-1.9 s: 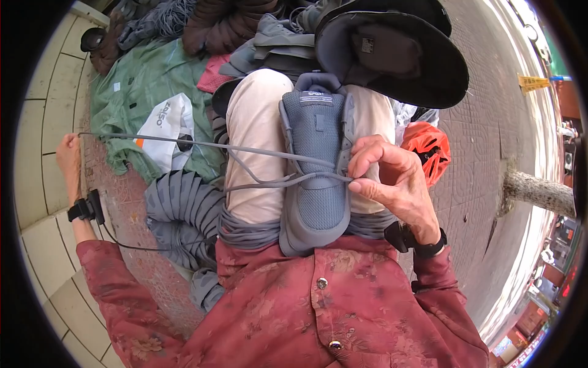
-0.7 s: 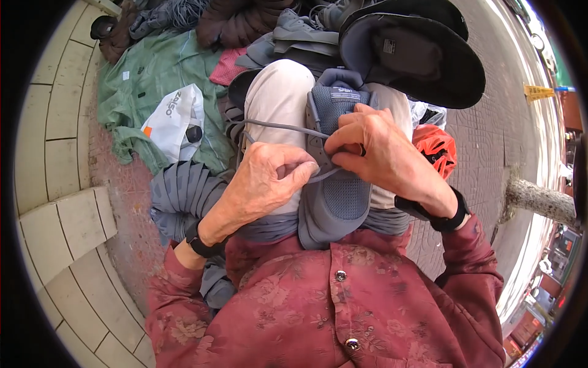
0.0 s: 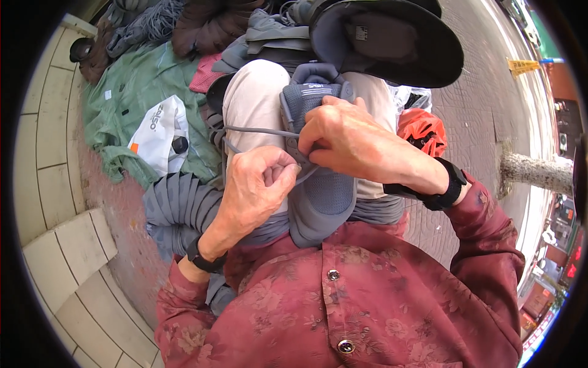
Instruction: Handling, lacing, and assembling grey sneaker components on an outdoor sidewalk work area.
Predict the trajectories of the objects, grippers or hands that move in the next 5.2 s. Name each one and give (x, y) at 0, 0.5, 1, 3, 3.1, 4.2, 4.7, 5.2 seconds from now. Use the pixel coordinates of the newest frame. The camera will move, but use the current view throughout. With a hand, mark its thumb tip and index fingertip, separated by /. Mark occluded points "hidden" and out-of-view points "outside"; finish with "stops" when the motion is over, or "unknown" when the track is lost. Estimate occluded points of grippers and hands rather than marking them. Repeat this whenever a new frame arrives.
grey sneaker upper: (322, 158) (320, 159) (323, 152) (328, 148) (327, 147) (312, 153) (309, 147) (311, 152)
grey shoelace: (301, 156) (287, 140) (321, 148) (332, 145) (332, 144) (308, 151) (309, 139) (311, 143)
left hand: (293, 169)/(287, 170) (291, 170)/(288, 165) (304, 173)/(299, 163) (288, 142)/(283, 147) (285, 144)/(280, 150) (91, 175)/(96, 179) (52, 202)/(52, 190) (48, 209)/(46, 198)
right hand: (319, 155)/(313, 152) (317, 156)/(317, 154) (386, 89)/(392, 90) (383, 124)/(379, 147) (384, 122)/(382, 146) (418, 137)/(416, 137) (451, 148)/(451, 143) (439, 148)/(438, 147)

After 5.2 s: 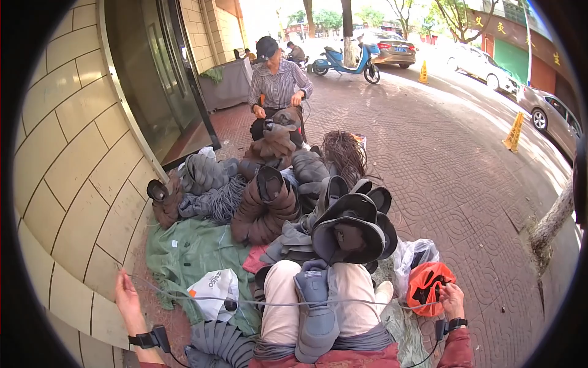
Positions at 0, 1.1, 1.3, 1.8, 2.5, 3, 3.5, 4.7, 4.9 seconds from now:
grey shoelace: (317, 303) (319, 304) (317, 304) (310, 305) (306, 306) (319, 296) (336, 297) (315, 304) (317, 304)
left hand: (119, 275)/(120, 268) (296, 301)/(296, 305) (296, 305)/(296, 308) (300, 305)/(299, 309) (299, 306)/(297, 308) (311, 298)/(313, 296) (328, 295)/(330, 292) (216, 286)/(215, 283) (189, 277)/(189, 274)
right hand: (448, 283)/(447, 283) (342, 299)/(340, 298) (342, 299)/(338, 296) (325, 295)/(322, 290) (314, 301)/(310, 297) (344, 269)/(342, 264) (343, 298)/(344, 297) (337, 309)/(342, 304) (339, 304)/(343, 299)

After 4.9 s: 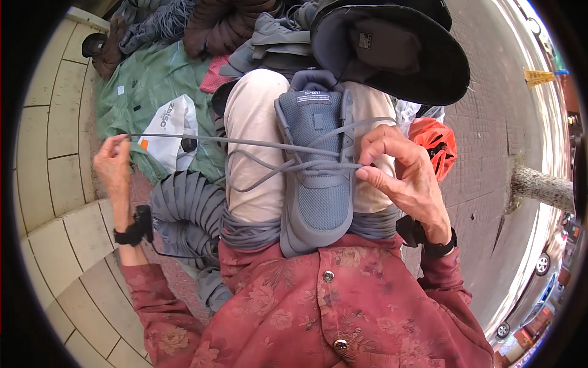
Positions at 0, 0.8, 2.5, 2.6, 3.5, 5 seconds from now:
grey shoelace: (314, 158) (322, 155) (363, 141) (365, 141) (322, 151) (323, 156)
left hand: (125, 141)/(125, 135) (293, 184)/(292, 167) (345, 176)/(359, 146) (347, 175)/(361, 146) (114, 150)/(124, 143) (257, 163)/(250, 177)
right hand: (360, 174)/(367, 165) (346, 146)/(347, 137) (442, 126)/(439, 123) (438, 125)/(434, 120) (372, 157)/(373, 140) (374, 144)/(381, 163)

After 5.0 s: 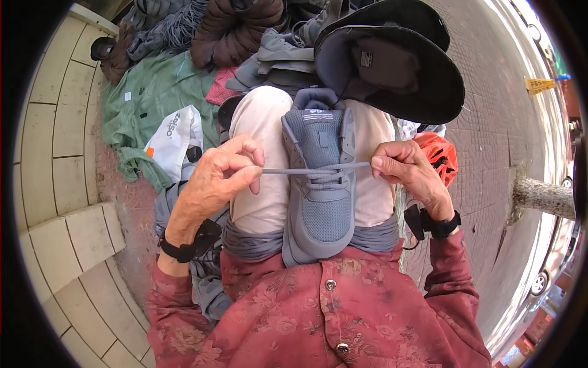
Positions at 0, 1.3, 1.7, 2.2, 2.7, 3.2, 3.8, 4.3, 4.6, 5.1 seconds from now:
grey shoelace: (323, 171) (311, 166) (317, 172) (317, 167) (318, 170) (321, 178) (340, 173) (336, 179) (337, 179) (335, 171)
right hand: (373, 160)/(380, 178) (341, 187)/(329, 182) (344, 174)/(336, 168) (346, 178)/(347, 172) (348, 190)/(348, 182) (355, 202)/(352, 193) (469, 198)/(473, 194) (372, 199)/(371, 188) (380, 200)/(378, 197) (458, 207)/(459, 205)

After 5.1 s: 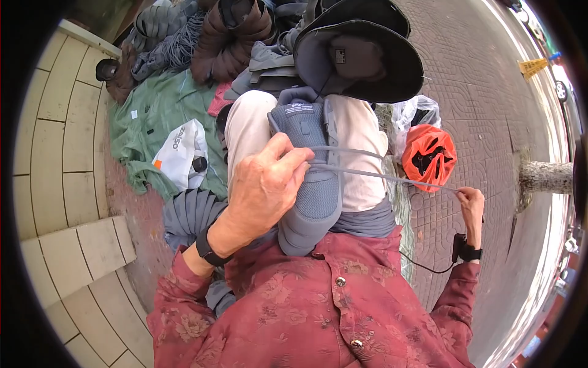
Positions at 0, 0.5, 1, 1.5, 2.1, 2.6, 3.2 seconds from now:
grey sneaker upper: (308, 169) (307, 169) (307, 168) (308, 165) (301, 159) (300, 148) (299, 146)
grey shoelace: (326, 165) (323, 163) (320, 160) (316, 161) (291, 151) (307, 156) (306, 152)
right hand: (458, 192)/(459, 191) (484, 162)/(481, 148) (346, 167)/(344, 160) (330, 174)/(331, 167) (305, 168)/(305, 157) (307, 172)/(313, 165) (310, 171)/(314, 163)

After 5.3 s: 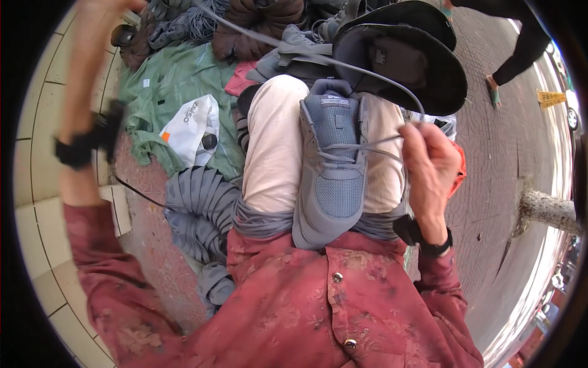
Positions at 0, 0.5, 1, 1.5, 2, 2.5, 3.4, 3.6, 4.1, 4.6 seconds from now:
grey sneaker upper: (331, 164) (339, 161) (341, 158) (344, 159) (332, 162) (333, 162) (340, 162) (340, 161) (339, 159) (341, 156)
grey shoelace: (345, 150) (341, 154) (349, 152) (347, 156) (327, 159) (323, 160) (358, 159) (358, 157) (357, 159) (352, 161)
right hand: (407, 128)/(401, 133) (445, 163)/(440, 163) (380, 162)/(381, 148) (403, 178)/(404, 167) (443, 184)/(441, 180) (467, 178)/(465, 173) (371, 166)/(367, 162) (372, 165)/(369, 161) (362, 162)/(365, 157) (367, 168)/(375, 162)

